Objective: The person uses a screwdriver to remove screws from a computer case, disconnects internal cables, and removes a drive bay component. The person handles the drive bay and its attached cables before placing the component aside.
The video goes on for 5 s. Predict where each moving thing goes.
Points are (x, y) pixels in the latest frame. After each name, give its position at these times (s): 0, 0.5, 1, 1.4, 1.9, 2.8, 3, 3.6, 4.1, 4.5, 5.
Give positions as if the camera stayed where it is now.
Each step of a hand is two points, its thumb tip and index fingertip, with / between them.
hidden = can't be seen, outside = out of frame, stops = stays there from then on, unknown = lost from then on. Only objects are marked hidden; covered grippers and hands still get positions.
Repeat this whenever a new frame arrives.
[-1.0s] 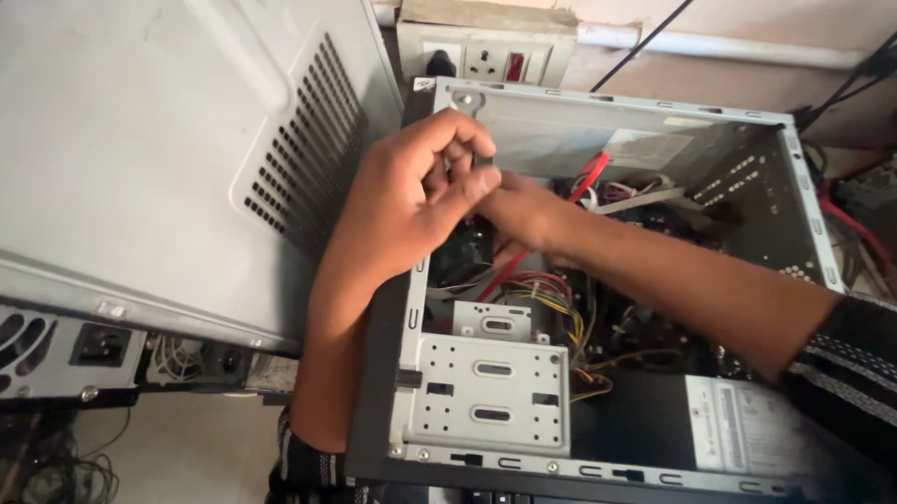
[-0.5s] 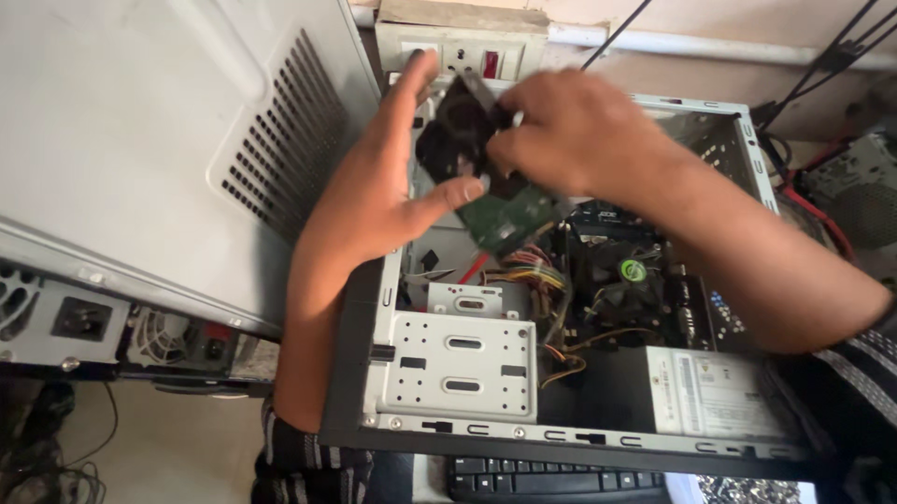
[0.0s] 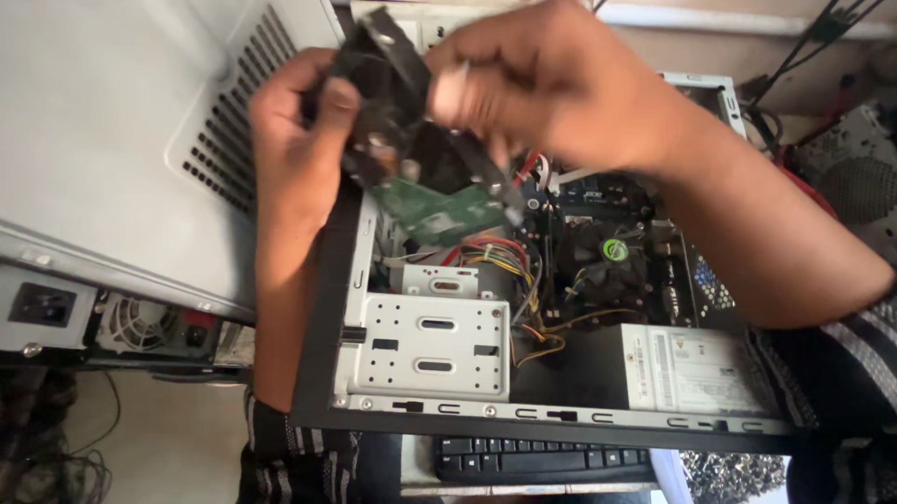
black hard drive with green circuit board: (418, 140) (359, 100) (364, 104) (367, 101) (361, 104) (352, 89) (356, 93) (351, 87) (362, 98) (352, 98) (363, 103)
multicolored power cable with black connector: (502, 262) (502, 262) (502, 262) (531, 270) (523, 292) (531, 229) (524, 234) (530, 206) (520, 235) (540, 260) (539, 255)
left hand: (343, 91)/(359, 81) (262, 75)/(287, 58) (274, 81)/(299, 70) (280, 75)/(305, 70) (280, 79)/(301, 69) (249, 59)/(284, 65) (252, 60)/(285, 68) (263, 65)/(294, 74) (270, 64)/(299, 76) (272, 68)/(291, 76) (281, 75)/(298, 76)
right hand: (467, 92)/(444, 94) (486, 271)/(500, 253) (492, 284)/(458, 251) (523, 288)/(480, 264) (505, 247)/(503, 241) (527, 220)/(530, 224) (535, 209)/(537, 219) (542, 188)/(528, 196) (520, 236)/(493, 222) (491, 238)/(476, 234) (508, 212)/(516, 208)

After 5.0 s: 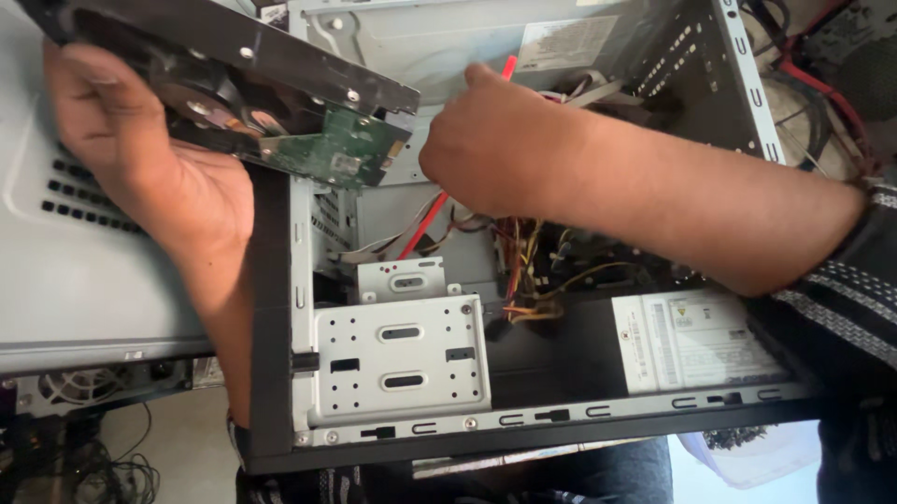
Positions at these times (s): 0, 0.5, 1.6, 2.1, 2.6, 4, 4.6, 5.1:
black hard drive with green circuit board: (238, 87) (213, 80) (213, 72) (217, 78) (230, 76) (243, 66) (248, 54) (233, 53)
multicolored power cable with black connector: (510, 238) (492, 185) (484, 182) (435, 201) (432, 210) (431, 217) (441, 165) (428, 177)
left hand: (93, 72)/(131, 66) (101, 84)/(134, 85) (1, 38)/(85, 34) (31, 54)/(98, 53) (46, 50)/(118, 42) (63, 28)/(121, 14) (64, 22)/(122, 24) (42, 29)/(105, 14)
right hand: (470, 184)/(479, 177) (495, 161)/(476, 154) (479, 170)/(470, 174) (446, 158)/(407, 169) (445, 137)/(417, 140) (424, 187)/(416, 171) (395, 133)/(399, 104) (408, 144)/(428, 123)

